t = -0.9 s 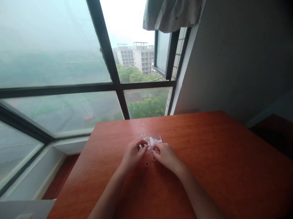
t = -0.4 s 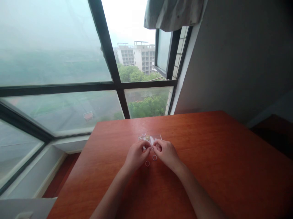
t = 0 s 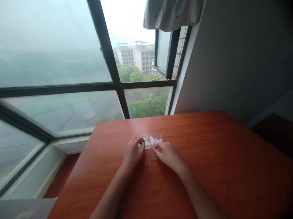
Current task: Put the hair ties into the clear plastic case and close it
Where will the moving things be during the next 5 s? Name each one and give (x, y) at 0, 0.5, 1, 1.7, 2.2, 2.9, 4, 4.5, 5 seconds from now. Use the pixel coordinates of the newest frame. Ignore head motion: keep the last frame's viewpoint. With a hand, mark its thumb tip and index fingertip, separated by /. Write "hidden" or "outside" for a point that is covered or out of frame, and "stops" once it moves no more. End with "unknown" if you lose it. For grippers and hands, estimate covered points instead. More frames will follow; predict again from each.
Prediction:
small pale hair tie: (155, 158) (155, 158) (154, 157) (152, 146) hidden hidden hidden hidden hidden
small pink hair tie: (147, 163) (147, 163) (147, 163) (147, 163) (147, 163) (148, 163) (149, 144) hidden hidden
left hand: (144, 143)/(144, 144) (143, 143)/(145, 144) (144, 143)/(145, 143) (151, 148)/(152, 150) (143, 143)/(144, 144) (141, 143)/(143, 143) (145, 144)/(146, 145) (144, 144)/(141, 133) (147, 150)/(146, 135)
right hand: (157, 150)/(156, 151) (156, 156)/(156, 156) (156, 155)/(156, 155) (155, 147)/(154, 147) (154, 153)/(153, 154) (149, 163)/(149, 162) (155, 146)/(154, 146) (161, 142)/(163, 139) (151, 148)/(151, 137)

